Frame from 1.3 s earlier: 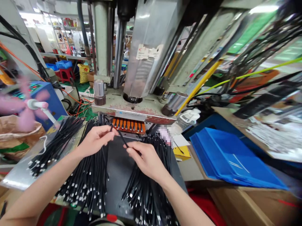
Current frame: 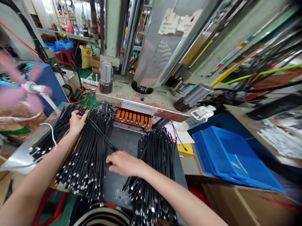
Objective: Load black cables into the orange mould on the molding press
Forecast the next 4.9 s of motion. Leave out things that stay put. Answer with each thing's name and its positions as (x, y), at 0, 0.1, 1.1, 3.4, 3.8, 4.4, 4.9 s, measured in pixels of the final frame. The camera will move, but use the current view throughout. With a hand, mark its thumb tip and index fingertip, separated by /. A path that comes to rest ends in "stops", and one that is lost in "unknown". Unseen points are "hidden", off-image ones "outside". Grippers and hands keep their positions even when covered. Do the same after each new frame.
bunch of black cables: (134, 117) (134, 117) (134, 117) (132, 120) (135, 126) (143, 135) (97, 130)
pair of black cables: (100, 133) (99, 131) (111, 150) stops
left hand: (86, 115)/(80, 112) (85, 115)/(77, 110) (86, 116)/(82, 111) (125, 105)/(124, 106) (139, 112)/(137, 115) (149, 140)/(145, 141) (96, 130)/(99, 126)
right hand: (110, 165)/(107, 162) (113, 146)/(110, 144) (168, 145)/(165, 145) (141, 112)/(142, 112) (140, 111)/(138, 111) (159, 130)/(155, 131) (183, 169)/(183, 167)

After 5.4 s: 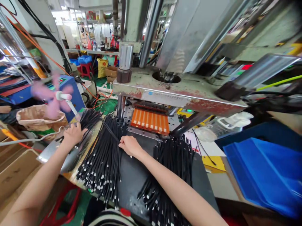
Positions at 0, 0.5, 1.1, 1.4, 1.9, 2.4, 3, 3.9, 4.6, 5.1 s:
pair of black cables: (113, 135) (131, 115) (142, 113) (146, 113) (146, 111) (140, 115) stops
pair of black cables: hidden hidden hidden hidden hidden hidden hidden (160, 109) (149, 115) (146, 118)
left hand: (85, 127)/(77, 124) (132, 116)/(135, 117) (133, 128)/(138, 123) (137, 128)/(141, 119) (142, 119)/(143, 112) (142, 107)/(143, 106) (123, 122)/(120, 123) (180, 82)/(168, 86) (146, 123)/(150, 118) (146, 108)/(148, 105)
right hand: (120, 144)/(121, 146) (132, 122)/(133, 124) (138, 114)/(139, 115) (139, 110)/(140, 112) (142, 105)/(143, 106) (151, 117)/(153, 116) (170, 146)/(171, 149) (144, 131)/(142, 132) (150, 110)/(148, 110) (155, 118)/(156, 117)

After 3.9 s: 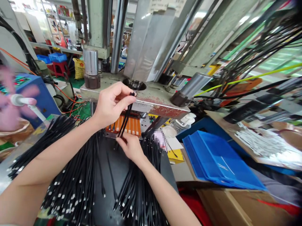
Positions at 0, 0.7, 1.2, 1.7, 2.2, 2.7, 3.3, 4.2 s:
pair of black cables: (126, 119) (123, 121) (120, 124) stops
pair of black cables: hidden hidden hidden hidden hidden (139, 138) (138, 121) (127, 124)
left hand: (138, 95)/(131, 97) (120, 129)/(124, 124) (121, 114)/(123, 111) (101, 131)/(99, 132) (108, 117)/(106, 119) (146, 128)/(146, 131) (148, 117)/(145, 114) (132, 114)/(132, 109)
right hand: (118, 138)/(116, 139) (124, 116)/(123, 115) (128, 123)/(129, 123) (147, 144)/(148, 149) (143, 151)/(146, 154) (148, 140)/(145, 142) (128, 122)/(129, 125) (128, 125)/(131, 124)

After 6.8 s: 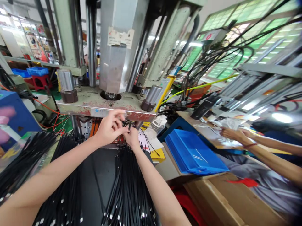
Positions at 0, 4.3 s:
pair of black cables: (126, 124) (114, 123)
left hand: (127, 128)/(127, 120) (81, 163)/(80, 164)

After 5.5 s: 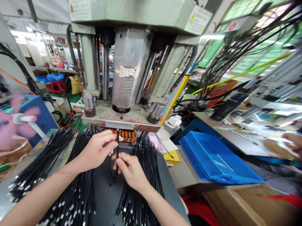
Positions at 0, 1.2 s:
pair of black cables: (117, 151) (90, 163)
right hand: (117, 158)/(110, 160) (103, 142)/(101, 139)

